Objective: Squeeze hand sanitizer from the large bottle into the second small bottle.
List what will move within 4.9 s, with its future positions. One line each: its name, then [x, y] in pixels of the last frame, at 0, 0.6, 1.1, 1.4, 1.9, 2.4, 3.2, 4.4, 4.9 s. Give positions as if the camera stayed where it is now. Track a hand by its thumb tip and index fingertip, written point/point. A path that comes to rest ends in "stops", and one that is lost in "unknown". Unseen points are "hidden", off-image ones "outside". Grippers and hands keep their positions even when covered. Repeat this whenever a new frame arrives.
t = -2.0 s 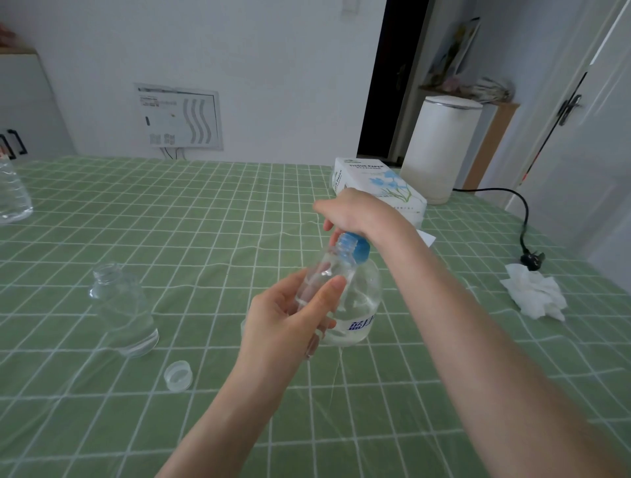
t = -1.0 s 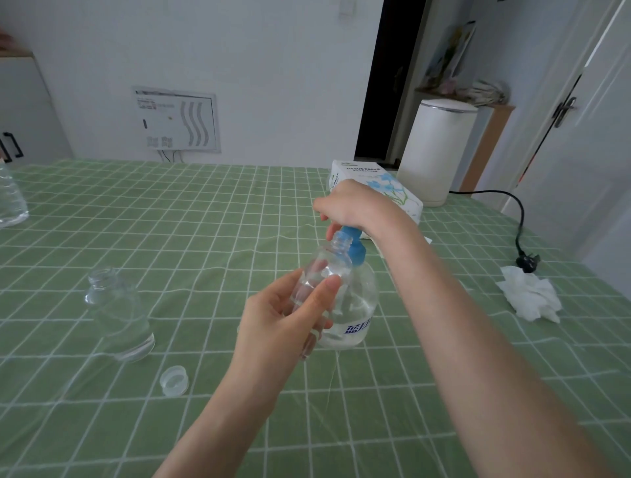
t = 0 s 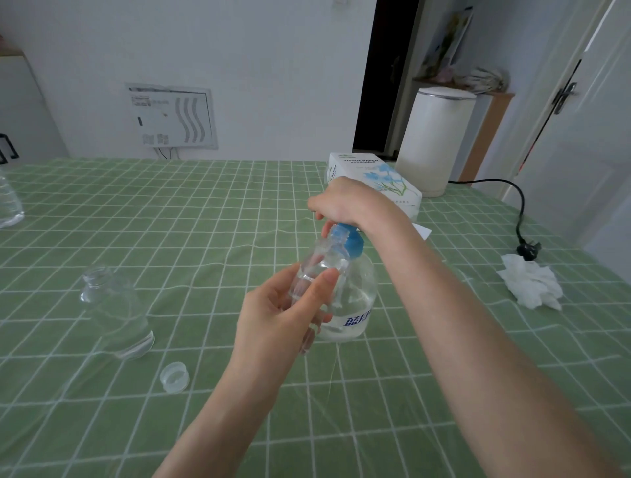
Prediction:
right hand: [318, 207]/[317, 218] [317, 205]/[313, 219] [318, 202]/[314, 211] [318, 204]/[314, 214] [320, 199]/[315, 205] [320, 206]/[315, 214] [319, 204]/[315, 213] [318, 209]/[316, 222] [319, 203]/[318, 216]

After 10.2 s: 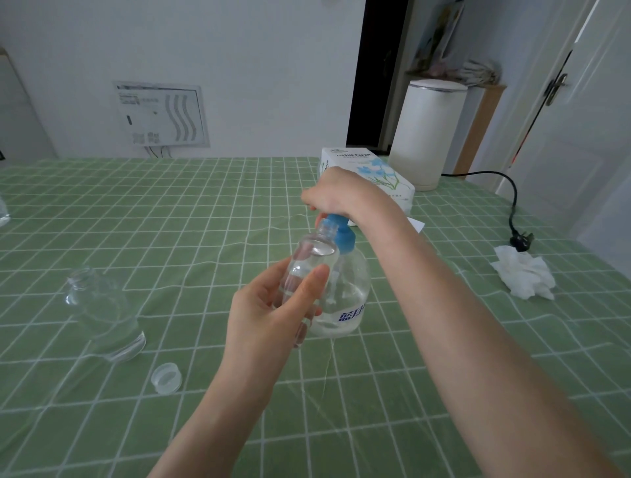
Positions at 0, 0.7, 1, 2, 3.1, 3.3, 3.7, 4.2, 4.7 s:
small clear plastic bottle: [307, 277] [308, 277] [307, 282] [310, 277] [308, 277] [308, 279] [309, 276] [299, 278] [292, 281]
left hand: [328, 274]/[332, 256] [330, 276]/[332, 255] [331, 278]/[333, 257] [330, 274]/[335, 258] [333, 276]/[330, 249] [332, 278]/[329, 252] [331, 282]/[318, 248] [327, 281]/[303, 245] [321, 284]/[290, 242]
right hand: [314, 196]/[311, 209] [315, 196]/[312, 209] [313, 205]/[309, 215] [317, 197]/[323, 203] [316, 199]/[313, 208] [315, 204]/[312, 213] [314, 191]/[311, 200] [304, 195]/[296, 203] [321, 158]/[309, 168]

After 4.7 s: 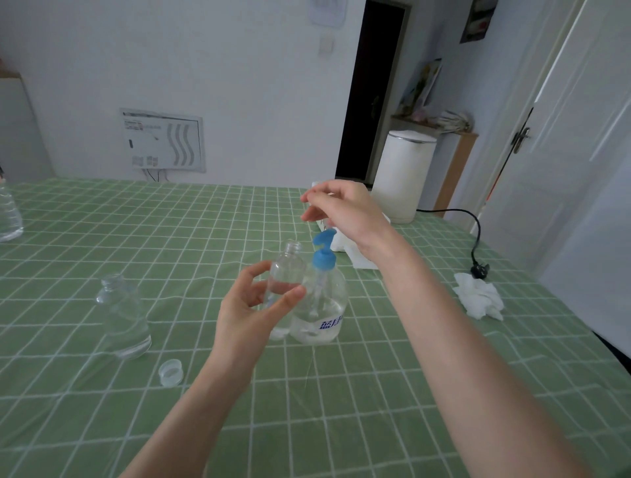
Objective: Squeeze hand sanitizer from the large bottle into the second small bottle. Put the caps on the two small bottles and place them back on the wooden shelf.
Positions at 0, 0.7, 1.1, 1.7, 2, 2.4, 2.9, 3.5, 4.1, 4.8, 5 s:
small clear plastic bottle: [284, 290] [145, 422] [105, 447] [120, 453] [156, 473] [177, 476] [187, 455] [173, 460] [179, 442] [193, 439] [194, 437]
small translucent bottle cap: [171, 373] [171, 373] [171, 373] [177, 372] [214, 381] [225, 376] [217, 376] [208, 374] [207, 368] [215, 374] [220, 368]
left hand: [307, 292]/[284, 260] [165, 447]/[152, 372] [126, 465]/[115, 396] outside/[135, 399] outside/[172, 411] outside/[185, 422] outside/[200, 392] outside/[190, 398] [198, 469]/[188, 389] [214, 465]/[209, 381] [212, 467]/[208, 378]
right hand: [311, 196]/[301, 203] [192, 327]/[191, 320] [159, 389]/[178, 339] [161, 386]/[154, 366] [201, 399]/[195, 362] [223, 392]/[200, 367] [220, 386]/[185, 361] [201, 390]/[182, 367] [191, 380]/[179, 358] [195, 387]/[200, 358] [193, 396]/[227, 370]

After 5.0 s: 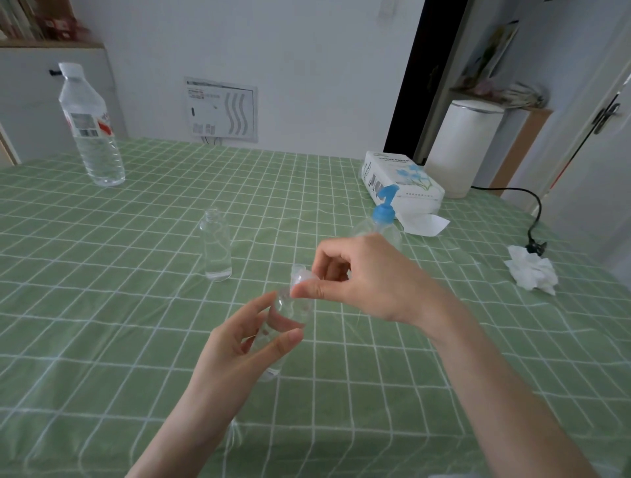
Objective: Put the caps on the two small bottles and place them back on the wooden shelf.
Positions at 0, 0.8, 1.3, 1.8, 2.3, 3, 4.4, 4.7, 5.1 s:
small clear plastic bottle: [283, 327] [269, 313] [253, 274] [263, 269] [257, 274] stops
small clear plastic bottle: [216, 245] [216, 245] [216, 245] [216, 245] [216, 245] [211, 264] [254, 338] [255, 341] [252, 335]
small translucent bottle cap: [303, 281] [288, 270] [258, 239] [266, 240] stops
small translucent bottle cap: [298, 270] [298, 270] [298, 270] [298, 270] [298, 271] [300, 301] [263, 298] [265, 301] [260, 294]
left hand: [302, 342]/[290, 291] [297, 328]/[276, 276] [273, 278]/[262, 250] [280, 284]/[265, 253] [212, 274]/[194, 253] [229, 270]/[221, 258] [276, 356]/[265, 314] [278, 359]/[269, 321] [279, 350]/[268, 316]
right hand: [288, 292]/[308, 284] [279, 273]/[273, 260] [312, 264]/[315, 259] [290, 275]/[306, 256] [290, 272]/[302, 267] [289, 305]/[294, 299] [267, 289]/[246, 267] [247, 301]/[265, 282] [263, 289]/[249, 265]

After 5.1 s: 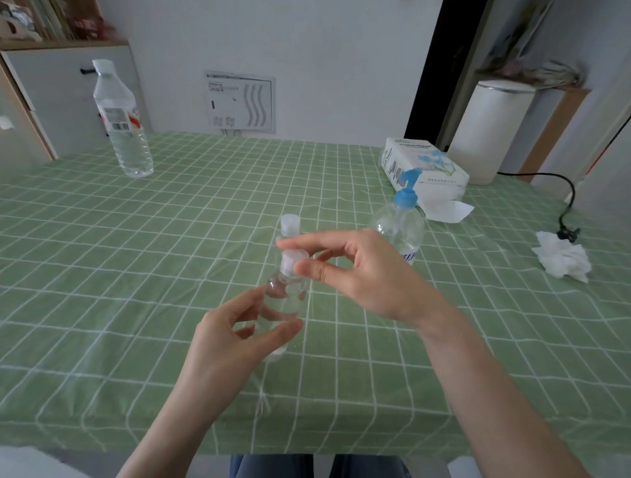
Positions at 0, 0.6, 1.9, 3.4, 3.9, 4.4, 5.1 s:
small clear plastic bottle: [284, 246] [284, 246] [284, 246] [290, 242] [306, 188] [396, 206] [404, 251]
small clear plastic bottle: [280, 309] [290, 310] [290, 308] [242, 256] [233, 189] [179, 222] [155, 283]
small translucent bottle cap: [290, 225] [290, 225] [290, 225] [305, 215] [322, 183] [406, 189] [396, 225]
small translucent bottle cap: [294, 262] [305, 261] [300, 260] [242, 216] [234, 178] [186, 211] [142, 258]
left hand: [305, 326]/[293, 295] [313, 328]/[303, 294] [311, 327]/[304, 294] [252, 245]/[260, 253] [233, 204]/[252, 212] [193, 241]/[218, 258] [157, 301]/[195, 307]
right hand: [290, 268]/[275, 246] [279, 278]/[304, 258] [294, 266]/[286, 238] [277, 249]/[287, 237] [298, 218]/[303, 214] [374, 241]/[372, 246] [375, 288]/[368, 276]

